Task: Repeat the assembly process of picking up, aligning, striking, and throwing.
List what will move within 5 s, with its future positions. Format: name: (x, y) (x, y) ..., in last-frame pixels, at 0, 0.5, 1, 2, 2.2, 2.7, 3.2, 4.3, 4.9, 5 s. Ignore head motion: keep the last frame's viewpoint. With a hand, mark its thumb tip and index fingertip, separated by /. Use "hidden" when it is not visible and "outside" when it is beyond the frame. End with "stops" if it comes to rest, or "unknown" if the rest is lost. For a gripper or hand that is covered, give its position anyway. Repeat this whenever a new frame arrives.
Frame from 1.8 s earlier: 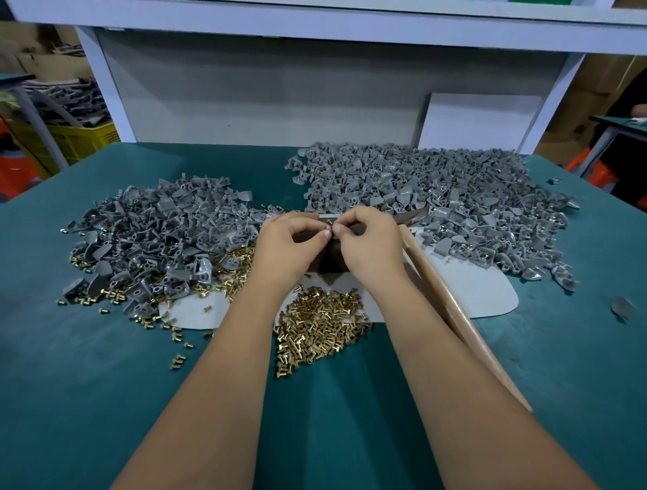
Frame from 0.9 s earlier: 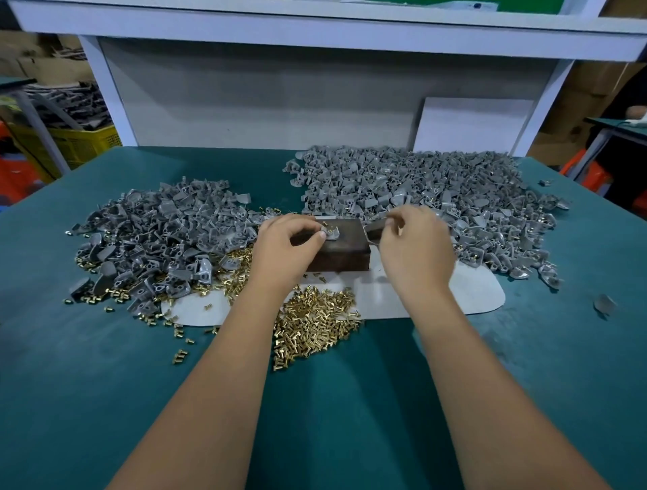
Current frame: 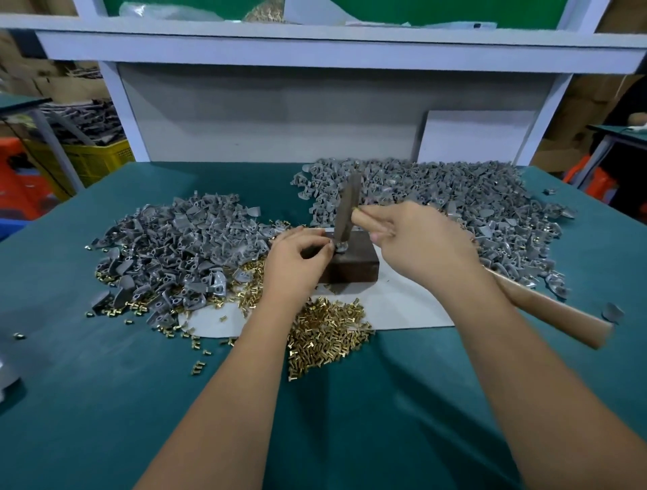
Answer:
hammer with wooden handle: (372, 221) (370, 223) (368, 209) (365, 221) (388, 207) (401, 248) (421, 276) stops
right hand: (374, 226)/(356, 199) (379, 226)/(363, 209) (377, 219)/(356, 189) (375, 225)/(357, 208) (395, 216)/(387, 188) (411, 245)/(414, 247) (337, 242)/(334, 243) (347, 249)/(338, 240) (347, 244)/(351, 217) (347, 245)/(349, 219)

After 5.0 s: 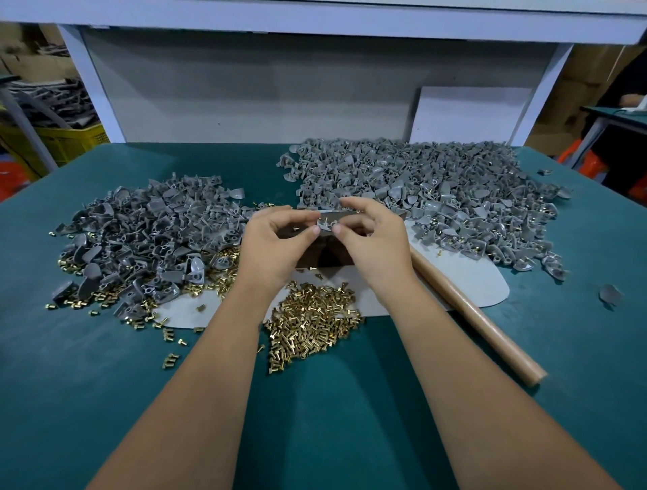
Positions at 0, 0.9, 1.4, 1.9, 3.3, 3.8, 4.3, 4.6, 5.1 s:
small grey plastic part: (326, 225) (381, 146) hidden hidden hidden hidden hidden hidden hidden
small brass rivet: hidden hidden hidden hidden (340, 228) (332, 230) (324, 234) (327, 231) (325, 225)
left hand: (319, 228)/(320, 210) (303, 220)/(317, 210) (252, 229)/(267, 205) (237, 243)/(252, 230) (296, 233)/(312, 201) (313, 232)/(317, 203) (302, 232)/(315, 202) (309, 231)/(315, 208) (304, 229)/(316, 212)
right hand: (335, 227)/(337, 199) (383, 145)/(380, 134) (314, 227)/(300, 214) (282, 275)/(279, 272) (346, 226)/(336, 218) (337, 232)/(334, 228) (337, 239)/(329, 238) (337, 230)/(331, 228) (332, 237)/(334, 239)

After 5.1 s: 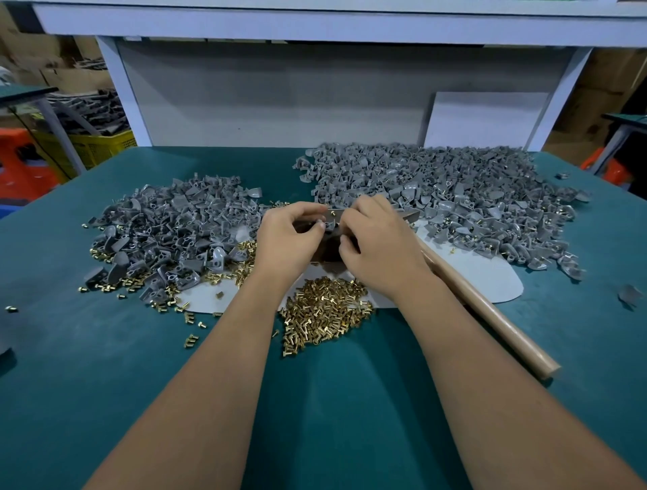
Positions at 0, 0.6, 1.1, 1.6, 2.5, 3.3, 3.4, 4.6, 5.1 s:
hammer with wooden handle: (430, 257) (430, 257) (430, 257) (430, 257) (430, 257) (430, 257) (430, 257) (406, 214) (391, 180)
left hand: (319, 224)/(331, 207) (327, 230)/(336, 208) (327, 227)/(327, 198) (325, 226)/(328, 202) (326, 224)/(327, 198) (329, 225)/(333, 200) (328, 224)/(331, 199) (324, 218)/(327, 216) (328, 220)/(330, 225)
right hand: (345, 231)/(348, 233) (343, 216)/(336, 211) (336, 220)/(335, 221) (339, 221)/(335, 223) (336, 218)/(332, 222) (339, 218)/(334, 223) (338, 219)/(334, 224) (425, 237)/(429, 221) (407, 201)/(402, 158)

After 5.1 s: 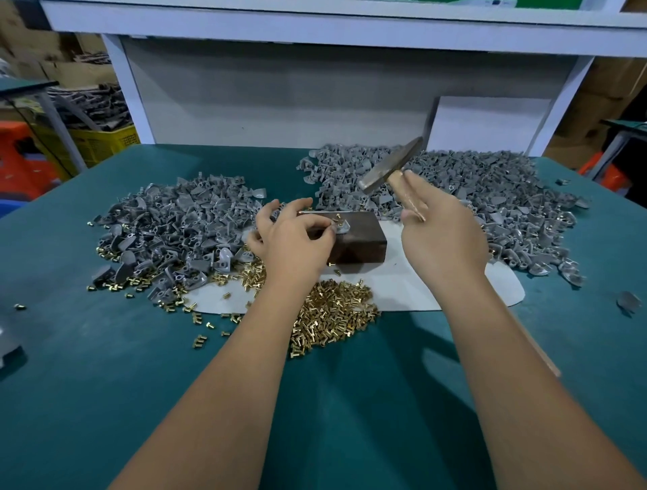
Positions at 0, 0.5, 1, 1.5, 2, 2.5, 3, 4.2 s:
hammer with wooden handle: (404, 190) (374, 207) (385, 203) (385, 198) (380, 193) (378, 189) (369, 209) (429, 248)
right hand: (413, 206)/(409, 163) (391, 220)/(374, 184) (398, 218)/(387, 182) (399, 215)/(386, 173) (392, 213)/(378, 168) (397, 221)/(373, 169) (389, 230)/(367, 180) (353, 223)/(352, 223)

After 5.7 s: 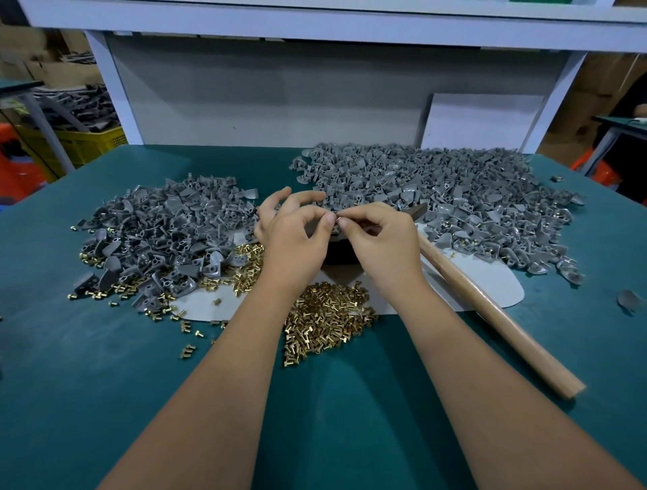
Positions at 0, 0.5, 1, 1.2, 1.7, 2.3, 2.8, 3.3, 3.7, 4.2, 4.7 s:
left hand: (330, 212)/(336, 222) (326, 220)/(329, 219) (334, 225)/(339, 228) (334, 226)/(337, 227) (331, 225)/(332, 226) (324, 220)/(328, 222) stops
right hand: (341, 220)/(335, 213) (351, 221)/(347, 217) (342, 225)/(336, 225) (343, 225)/(338, 227) (341, 221)/(337, 224) (334, 219)/(331, 224) (334, 216)/(333, 221) (333, 216)/(333, 223) (333, 216)/(331, 223) (353, 206)/(335, 217) (336, 218)/(330, 220)

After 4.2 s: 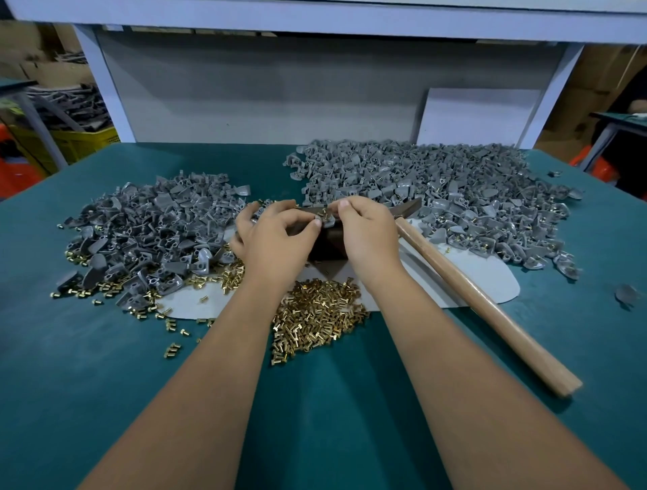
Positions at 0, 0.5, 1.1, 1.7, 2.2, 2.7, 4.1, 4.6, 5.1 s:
hammer with wooden handle: (414, 238) (414, 238) (414, 238) (414, 238) (408, 232) (369, 188) (364, 173) (347, 199) (387, 222)
right hand: (344, 200)/(327, 211) (327, 213)/(322, 215) (326, 213)/(323, 216) (380, 201)/(367, 191) (408, 246)/(420, 245) (382, 204)/(371, 157) (388, 206)/(375, 161) (361, 219)/(359, 182) (401, 237)/(400, 245)

